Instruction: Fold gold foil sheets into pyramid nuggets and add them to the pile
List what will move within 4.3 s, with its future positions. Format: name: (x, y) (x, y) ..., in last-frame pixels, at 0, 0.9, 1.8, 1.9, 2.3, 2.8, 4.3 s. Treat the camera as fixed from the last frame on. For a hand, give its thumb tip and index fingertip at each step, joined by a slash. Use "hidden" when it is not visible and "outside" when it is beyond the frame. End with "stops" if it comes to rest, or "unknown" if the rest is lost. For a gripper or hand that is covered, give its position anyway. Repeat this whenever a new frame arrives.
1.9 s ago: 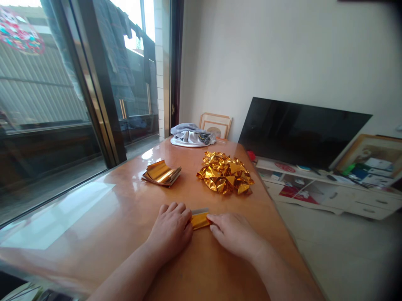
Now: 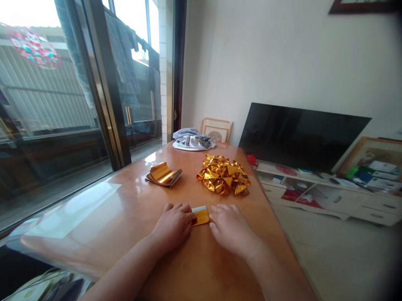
gold foil sheet: (200, 216) (200, 214) (195, 216) (195, 216) (197, 217) (195, 218) (189, 220)
left hand: (192, 222)/(196, 224) (195, 219)/(192, 216) (177, 227)/(189, 222) (180, 225)/(189, 223) (187, 225)/(192, 224) (188, 224)/(193, 223) (180, 218)/(186, 219)
right hand: (211, 224)/(211, 223) (210, 231)/(208, 230) (209, 229)/(209, 230) (209, 230)/(210, 231) (209, 216)/(208, 219) (202, 221)/(203, 224) (198, 221)/(194, 223)

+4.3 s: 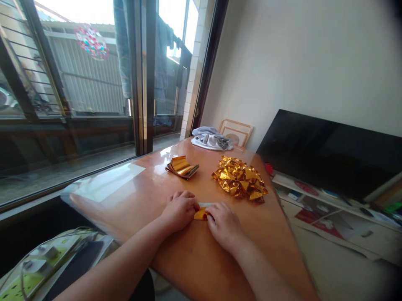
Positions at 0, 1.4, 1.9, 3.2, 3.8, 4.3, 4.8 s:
gold foil sheet: (202, 212) (200, 207) (202, 208) (206, 209) (207, 208) (210, 208) (211, 208)
left hand: (193, 209)/(198, 210) (190, 212)/(196, 210) (198, 207)/(195, 208) (197, 201)/(195, 207) (194, 204)/(197, 205) (193, 211)/(202, 208) (199, 212)/(207, 207)

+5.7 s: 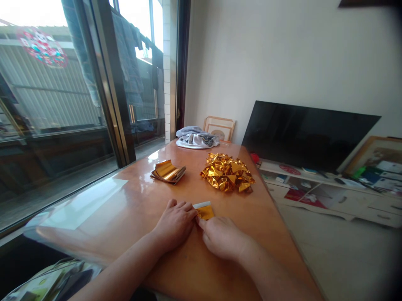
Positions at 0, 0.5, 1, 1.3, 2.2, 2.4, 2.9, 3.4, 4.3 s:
left hand: (194, 219)/(198, 219) (191, 219)/(197, 221) (193, 219)/(198, 221) (200, 215)/(195, 221) (200, 213)/(196, 218) (200, 215)/(196, 217) (201, 215)/(197, 218) (200, 214)/(197, 220) (200, 216)/(206, 215)
right hand: (205, 231)/(197, 223) (205, 232)/(197, 222) (213, 223)/(211, 229) (221, 217)/(217, 215) (215, 213)/(207, 210) (213, 212)/(207, 212) (210, 209)/(205, 209) (208, 208)/(211, 206) (211, 206)/(214, 207)

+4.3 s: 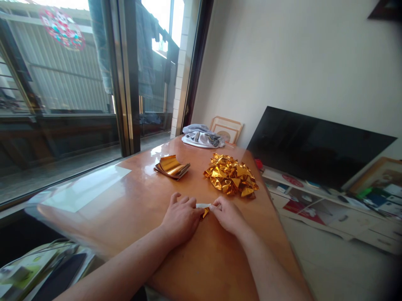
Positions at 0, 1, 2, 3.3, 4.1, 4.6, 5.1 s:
right hand: (211, 207)/(215, 209) (211, 208)/(216, 210) (205, 215)/(214, 209) (204, 207)/(216, 207) (205, 212)/(216, 208) (209, 210)/(217, 208) (213, 207)/(217, 207)

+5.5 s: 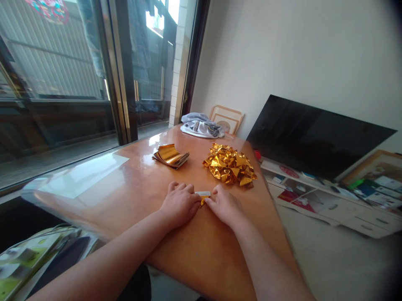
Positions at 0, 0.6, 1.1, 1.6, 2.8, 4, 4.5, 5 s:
left hand: (200, 202)/(200, 205) (199, 202)/(200, 205) (196, 202)/(201, 203) (193, 200)/(198, 192) (188, 198)/(193, 197) (193, 202)/(199, 203) (196, 201)/(201, 202) (201, 204)/(198, 202)
right hand: (207, 200)/(215, 195) (204, 204)/(214, 198) (207, 210)/(199, 209) (205, 212)/(199, 213) (212, 209)/(205, 204) (208, 207)/(201, 206) (216, 198)/(213, 200) (207, 199)/(214, 199)

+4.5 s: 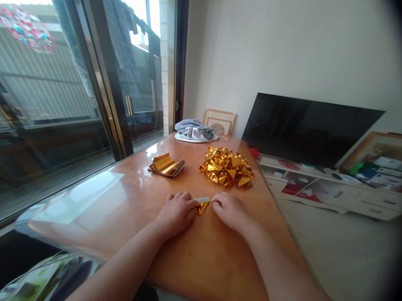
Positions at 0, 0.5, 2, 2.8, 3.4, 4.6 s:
left hand: (196, 209)/(201, 209) (201, 211)/(198, 210) (197, 207)/(197, 201) (197, 209)/(194, 205) (197, 210)/(194, 204) (199, 200)/(200, 202)
right hand: (215, 203)/(213, 205) (207, 205)/(214, 205) (208, 203)/(206, 205) (206, 203)/(206, 204) (208, 204)/(208, 205) (204, 202)/(205, 206)

